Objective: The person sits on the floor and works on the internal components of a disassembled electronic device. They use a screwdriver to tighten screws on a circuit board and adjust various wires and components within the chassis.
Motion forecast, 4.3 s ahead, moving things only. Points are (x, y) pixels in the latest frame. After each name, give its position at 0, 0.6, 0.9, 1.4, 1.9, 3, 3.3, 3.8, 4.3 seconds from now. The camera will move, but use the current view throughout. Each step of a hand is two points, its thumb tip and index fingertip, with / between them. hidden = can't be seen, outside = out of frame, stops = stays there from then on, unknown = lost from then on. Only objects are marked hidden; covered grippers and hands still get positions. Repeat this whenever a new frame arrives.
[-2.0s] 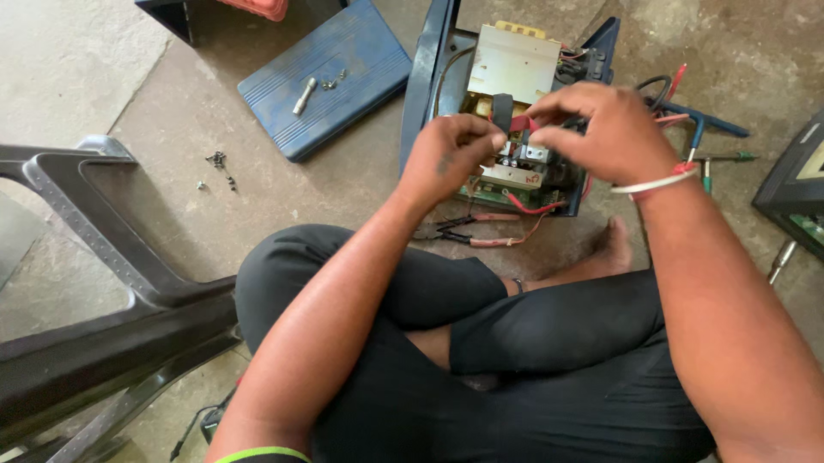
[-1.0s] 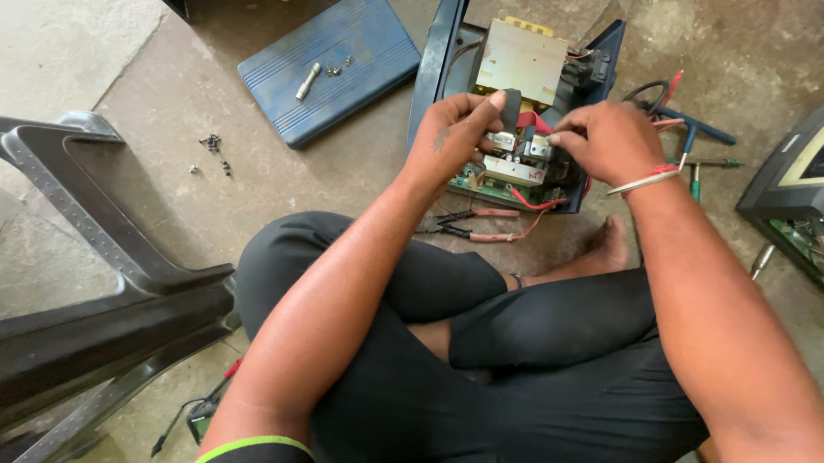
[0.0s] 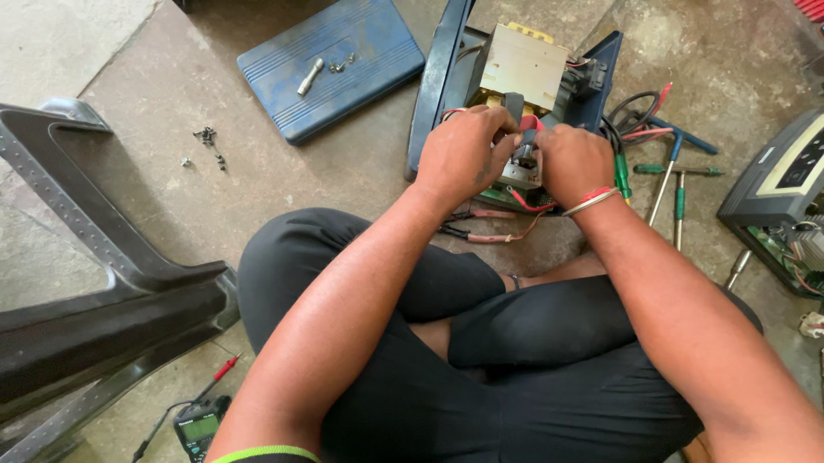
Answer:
left hand: (517, 140)/(509, 132) (516, 145)/(509, 134) (515, 147)/(510, 136) (514, 151)/(506, 141) (513, 153)/(507, 143) outside (313, 56)/(309, 42) (332, 60)/(326, 52) (358, 7)/(352, 4)

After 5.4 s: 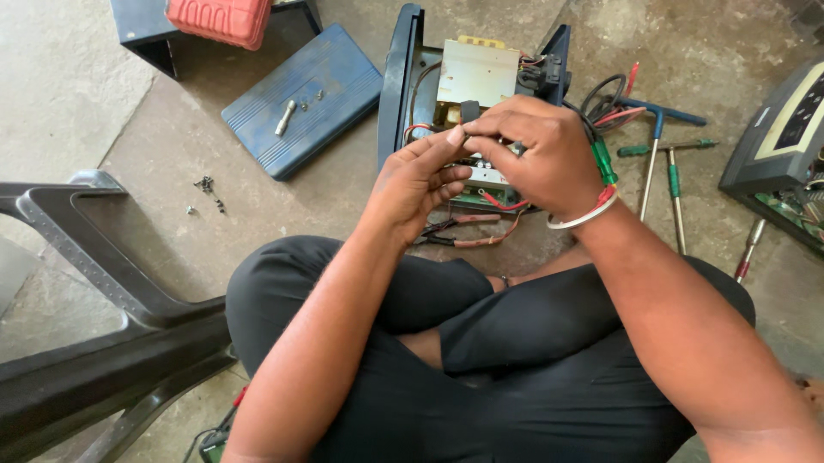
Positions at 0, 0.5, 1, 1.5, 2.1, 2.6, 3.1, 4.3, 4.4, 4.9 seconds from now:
left hand: (452, 136)/(465, 137) (444, 125)/(446, 108) (438, 110)/(442, 94) (431, 110)/(438, 95) (442, 115)/(446, 100) (447, 121)/(448, 107) (459, 130)/(454, 115) (489, 165)/(499, 127) (488, 158)/(500, 127) (478, 160)/(493, 133)
right hand: (472, 143)/(472, 126) (527, 142)/(527, 134) (515, 146)/(517, 142) (518, 144)/(517, 141) (519, 146)/(528, 144) (522, 143)/(529, 142) (517, 143)/(524, 142) (522, 150)/(520, 144) (520, 153)/(519, 147) (521, 156)/(515, 148)

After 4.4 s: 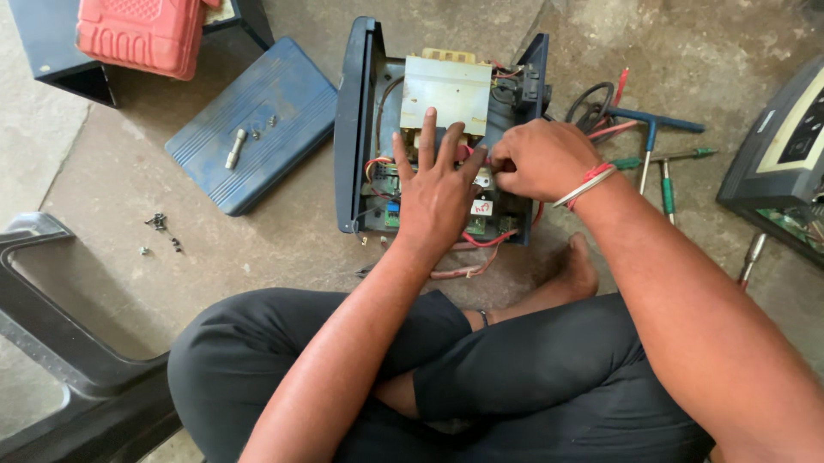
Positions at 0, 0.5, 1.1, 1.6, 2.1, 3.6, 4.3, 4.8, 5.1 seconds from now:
left hand: (470, 183)/(482, 149) (460, 183)/(476, 153) (464, 171)/(483, 159) (465, 161)/(482, 152) (468, 166)/(485, 152) (466, 162)/(482, 150) stops
right hand: (505, 177)/(504, 169) (505, 181)/(499, 170) (492, 184)/(504, 174) (489, 180)/(502, 176) (492, 179)/(504, 176) (482, 188)/(500, 176) stops

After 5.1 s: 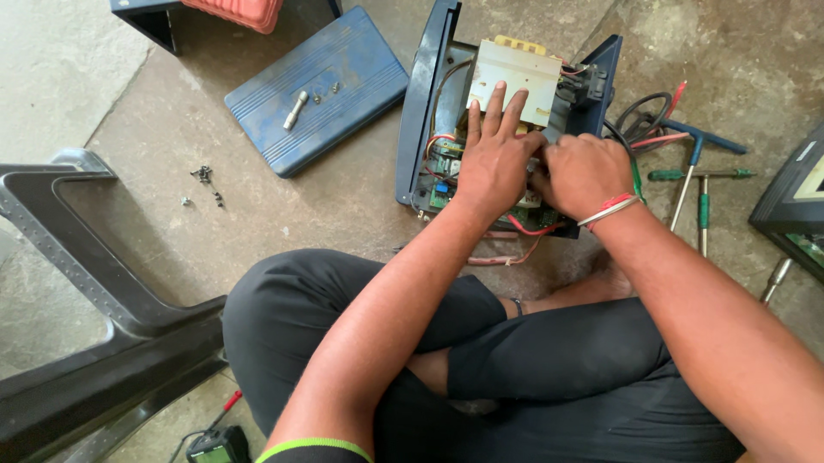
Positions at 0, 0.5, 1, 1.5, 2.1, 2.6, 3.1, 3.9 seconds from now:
left hand: (522, 148)/(540, 142) (524, 153)/(540, 141) (525, 172)/(528, 144) (525, 173)/(539, 164) (540, 178)/(537, 162) (534, 169)/(544, 159) (541, 187)/(546, 166) (522, 175)/(527, 158)
right hand: (536, 175)/(555, 169) (536, 172)/(556, 169) (543, 171)/(560, 167) (548, 166)/(552, 161) (657, 120)/(656, 110) (718, 106)/(708, 112) (730, 100)/(717, 104) (547, 171)/(543, 159)

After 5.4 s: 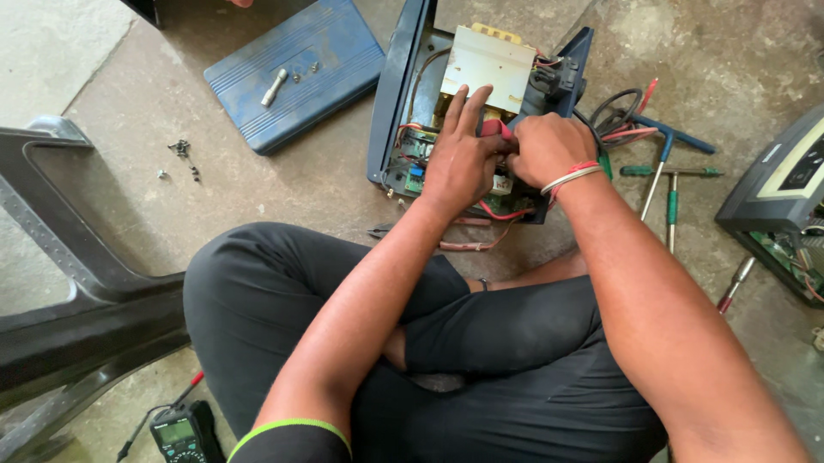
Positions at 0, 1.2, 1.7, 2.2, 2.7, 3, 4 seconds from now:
left hand: (496, 156)/(511, 141) (495, 156)/(508, 146) (497, 156)/(511, 150) (499, 157)/(514, 149) (498, 164)/(501, 151) (494, 160)/(508, 151) (485, 145)/(501, 126)

